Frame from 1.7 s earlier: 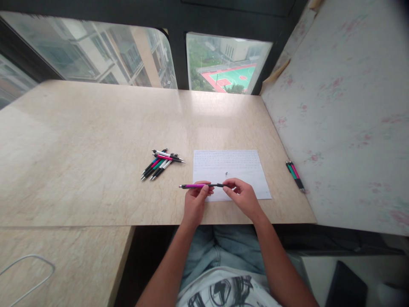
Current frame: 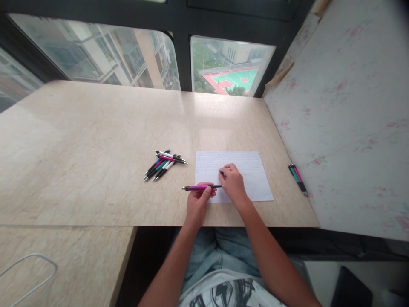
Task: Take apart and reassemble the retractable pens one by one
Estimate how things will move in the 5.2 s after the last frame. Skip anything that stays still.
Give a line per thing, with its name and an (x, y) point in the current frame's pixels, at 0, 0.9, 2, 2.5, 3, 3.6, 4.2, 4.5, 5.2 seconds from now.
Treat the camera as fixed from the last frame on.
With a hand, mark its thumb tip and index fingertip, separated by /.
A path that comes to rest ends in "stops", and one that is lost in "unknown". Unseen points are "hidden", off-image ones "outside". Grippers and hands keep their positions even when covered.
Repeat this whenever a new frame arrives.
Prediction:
black pen front tube: (215, 187) (219, 189) (220, 190) (222, 190) (221, 190) (221, 189) (220, 187) (224, 186) (232, 176)
small pen click plunger: (183, 188) (188, 187) (189, 185) (190, 184) (189, 184) (189, 187) stops
right hand: (222, 174)/(217, 173) (222, 186)/(222, 196) (223, 188)/(222, 198) (222, 194)/(221, 189) (227, 188)/(225, 197) (227, 190)/(223, 192) (230, 188)/(224, 190) (232, 187)/(228, 184) (237, 178)/(235, 176)

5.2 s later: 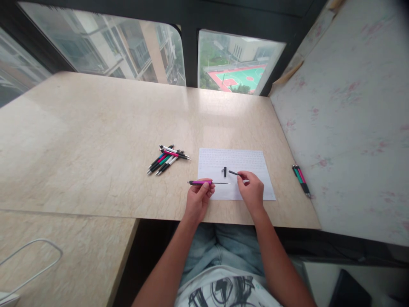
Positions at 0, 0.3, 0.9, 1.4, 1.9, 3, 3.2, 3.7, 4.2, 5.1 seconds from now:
thin ink refill: (220, 183) (221, 184) (224, 187) (225, 188) (220, 183) (221, 184) (226, 187) (233, 191) (240, 182) (234, 175)
small pen spring: hidden hidden (227, 187) (229, 189) (237, 182) (231, 170) hidden hidden hidden hidden
right hand: (239, 176)/(238, 174) (232, 177)/(231, 172) (230, 188)/(226, 189) (232, 190)/(228, 191) (240, 185)/(236, 183) (233, 171)/(231, 170) (234, 176)/(229, 177) (240, 193)/(236, 195) (244, 186)/(242, 188) (221, 182)/(217, 185)

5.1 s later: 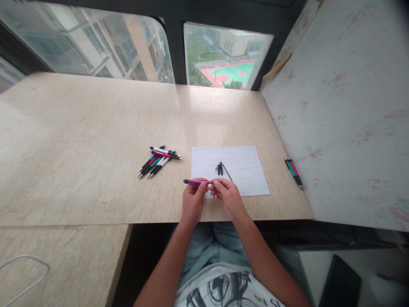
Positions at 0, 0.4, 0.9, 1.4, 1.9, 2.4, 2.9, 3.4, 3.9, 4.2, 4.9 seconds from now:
purple pen barrel: (196, 182) (203, 182) (201, 181) (198, 183) (200, 183) (200, 182) (209, 184) (207, 184) (217, 178) (238, 169) (236, 171)
small pen click plunger: hidden hidden (218, 182) (233, 172) (230, 169) hidden hidden hidden hidden hidden hidden
left hand: (205, 183)/(205, 181) (214, 185)/(213, 182) (213, 184)/(211, 181) (207, 184)/(208, 182) (208, 185)/(209, 182) (210, 185)/(208, 182) (218, 188)/(215, 184) (205, 184)/(206, 183) (210, 187)/(209, 183) (209, 186)/(209, 184) (210, 187)/(211, 187)
right hand: (214, 181)/(211, 184) (220, 181)/(216, 184) (221, 184)/(218, 184) (235, 174)/(231, 172) (230, 170)/(228, 170) (215, 182)/(213, 181) (219, 184)/(217, 184) (218, 187)/(216, 187) (226, 184)/(222, 180) (243, 177)/(242, 176) (244, 178)/(240, 180)

